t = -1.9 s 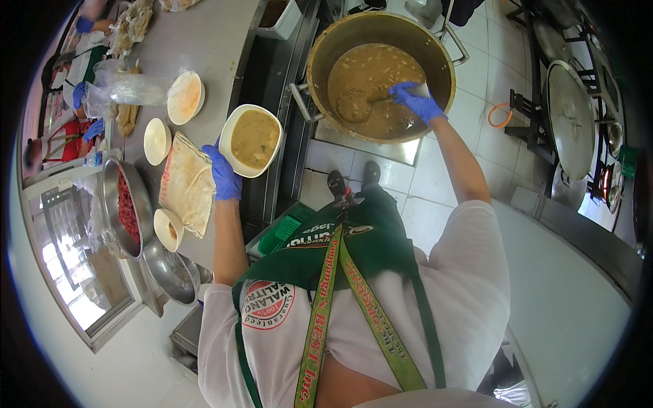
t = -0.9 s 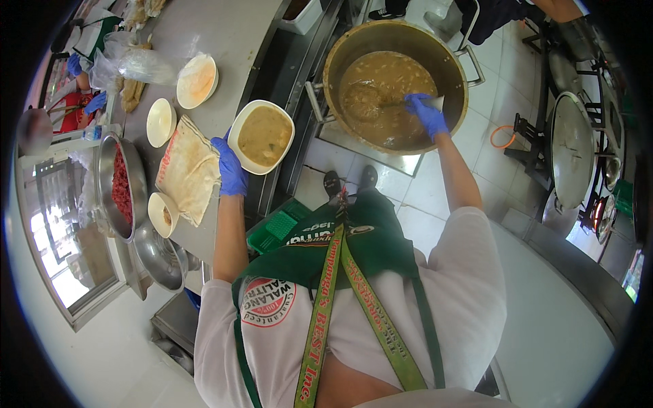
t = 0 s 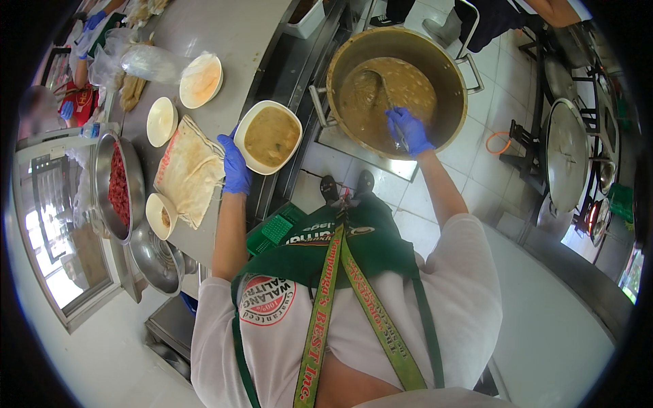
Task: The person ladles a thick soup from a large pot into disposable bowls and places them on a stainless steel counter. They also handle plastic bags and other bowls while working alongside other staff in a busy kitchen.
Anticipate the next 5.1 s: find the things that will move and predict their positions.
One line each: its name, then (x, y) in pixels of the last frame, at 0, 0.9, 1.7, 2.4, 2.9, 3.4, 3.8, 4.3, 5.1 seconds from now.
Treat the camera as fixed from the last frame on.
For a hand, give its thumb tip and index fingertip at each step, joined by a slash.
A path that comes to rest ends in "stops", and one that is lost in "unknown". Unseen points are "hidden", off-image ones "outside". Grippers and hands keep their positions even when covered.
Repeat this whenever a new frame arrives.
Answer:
white square bowl of soup: (268, 137) (268, 142) (270, 142) (267, 144) (272, 144) (280, 140) (289, 137) (298, 135) (306, 138)
long metal ladle: (388, 102) (386, 119) (390, 117) (395, 105) (407, 118) (428, 131) (436, 144) (433, 149) (404, 185)
left hand: (221, 134)/(244, 124) (221, 138)/(244, 127) (223, 140)/(246, 130) (219, 145)/(243, 134) (223, 141)/(246, 131) (231, 132)/(258, 123) (239, 128)/(268, 119) (249, 126)/(278, 117) (261, 125)/(276, 116)
right hand: (389, 120)/(389, 113) (381, 115)/(378, 115) (394, 113)/(392, 115) (400, 94)/(398, 97) (429, 104)/(425, 107) (451, 121)/(446, 124) (467, 144)/(461, 143) (452, 149)/(447, 148) (403, 217)/(406, 207)

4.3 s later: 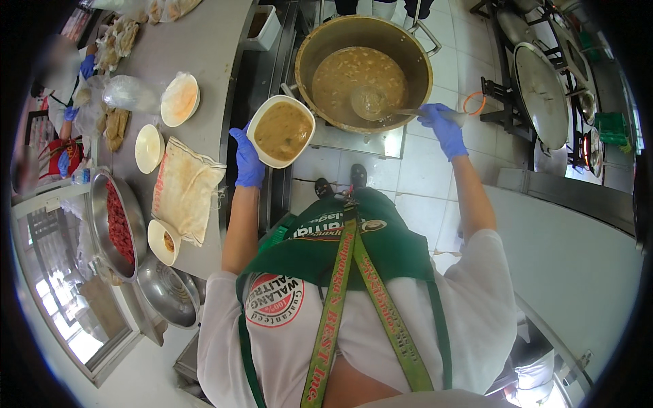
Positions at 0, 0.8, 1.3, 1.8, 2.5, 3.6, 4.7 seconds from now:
white square bowl of soup: (281, 131) (288, 133) (293, 128) (297, 126) (298, 124) (312, 105) (323, 78)
long metal ladle: (410, 112) (392, 150) (390, 157) (388, 157) (388, 158) (402, 39) (404, 74)
left hand: (232, 131)/(258, 119) (243, 129)/(256, 120) (249, 124)/(261, 116) (252, 120)/(264, 112) (252, 118)/(265, 111) (271, 95)/(278, 94) (275, 66)/(284, 70)
right hand: (428, 107)/(423, 108) (400, 179)/(401, 171) (394, 203)/(399, 188) (388, 216)/(400, 195) (391, 201)/(400, 186) (441, 24)/(433, 25) (466, 114)/(458, 99)

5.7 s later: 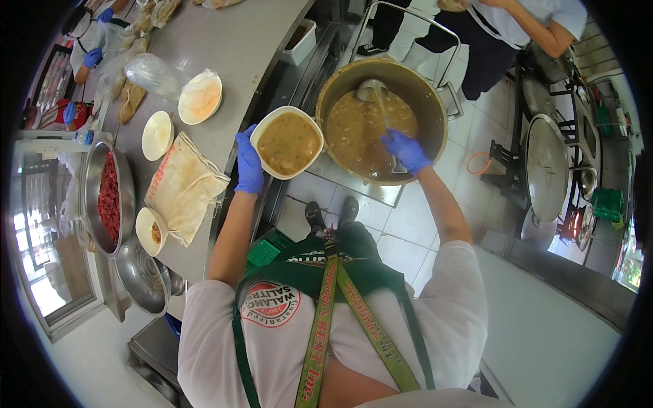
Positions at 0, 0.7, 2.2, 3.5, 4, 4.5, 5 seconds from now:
white square bowl of soup: (287, 142) (283, 151) (286, 160) (334, 124) (333, 132) (332, 126) (325, 128)
long metal ladle: (386, 117) (385, 128) (369, 130) (381, 213) (378, 208) (377, 206) (376, 212)
left hand: (239, 133)/(258, 126) (235, 141)/(255, 135) (244, 149)/(259, 141) (300, 99)/(317, 104) (297, 105)/(314, 105) (299, 102)/(308, 100) (290, 104)/(304, 107)
right hand: (385, 141)/(390, 131) (384, 145)/(389, 143) (378, 129)/(376, 129) (374, 245)/(377, 237) (372, 258)/(374, 242) (365, 256)/(369, 243) (362, 265)/(365, 250)

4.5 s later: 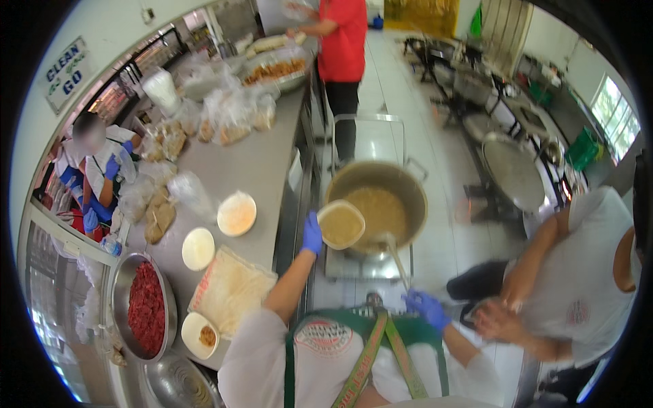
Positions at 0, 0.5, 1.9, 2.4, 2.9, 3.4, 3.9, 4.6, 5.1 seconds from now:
white square bowl of soup: (340, 224) (336, 228) (327, 234) (335, 209) (330, 204) (334, 196) (276, 191) (128, 215) (120, 209)
long metal ladle: (398, 263) (399, 269) (391, 175) (380, 154) (379, 191) (396, 145) (409, 166) (375, 211) hidden
left hand: (311, 212)/(315, 211) (304, 215)/(313, 217) (297, 229)/(302, 232) (301, 202)/(303, 208) (295, 201)/(298, 207) (302, 196)/(305, 200) (236, 192)/(251, 195) (106, 224)/(119, 219) (100, 223)/(111, 219)
right hand: (406, 305)/(404, 295) (407, 314)/(403, 301) (393, 146)/(395, 156) (395, 140)/(391, 141) (414, 208)/(405, 202) (450, 129)/(443, 130) (447, 148)/(442, 152) (372, 204)/(371, 202) (368, 225)/(372, 223)

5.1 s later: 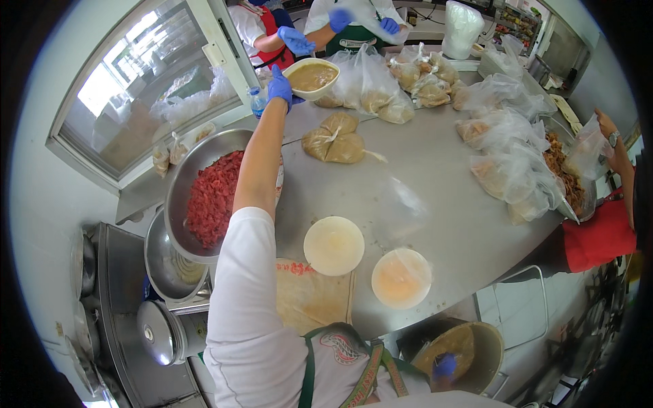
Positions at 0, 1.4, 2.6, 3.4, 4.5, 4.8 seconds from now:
white square bowl of soup: (311, 78) (298, 65) hidden hidden hidden hidden
left hand: (272, 66)/(291, 74) (274, 64)/(275, 77) (415, 92)/(400, 81) (491, 336)/(485, 319) (334, 292)/(312, 275) (319, 296)/(300, 282)
right hand: (437, 355)/(440, 357) (448, 347)/(452, 349) (453, 351)/(458, 346) (433, 370)/(433, 365) (426, 347)/(428, 344) (363, 341)/(367, 339)

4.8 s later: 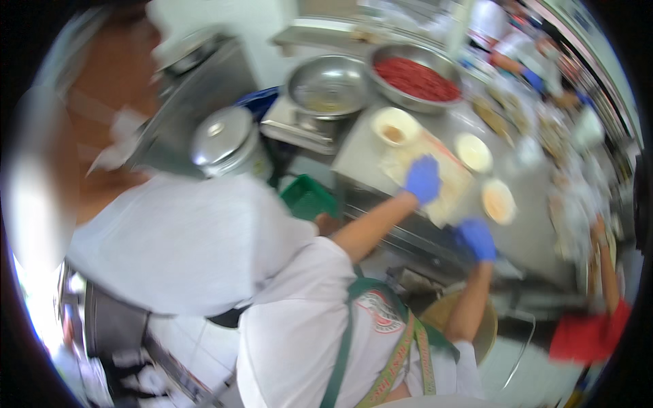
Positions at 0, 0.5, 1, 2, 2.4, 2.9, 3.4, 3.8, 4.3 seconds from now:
bundle of clear plastic bags: (524, 158) (524, 158) (524, 158) (524, 158) (534, 150) (528, 120) (533, 142) stops
single clear plastic bag: hidden hidden hidden hidden hidden hidden (477, 138) (478, 146) (475, 158)
left hand: (438, 180)/(433, 162) (437, 197)/(433, 170) (408, 194)/(411, 172) (510, 163)/(520, 145) (530, 126)/(531, 95) (522, 125)/(522, 110) (475, 122)/(478, 123) (478, 128)/(479, 134) (479, 144)/(483, 146)
right hand: (456, 223)/(454, 228) (456, 201)/(457, 193) (438, 188)/(443, 185) (539, 171)/(543, 174) (557, 125)/(556, 125) (529, 126)/(535, 122) (486, 128)/(486, 128) (495, 145)/(491, 140) (490, 164)/(490, 157)

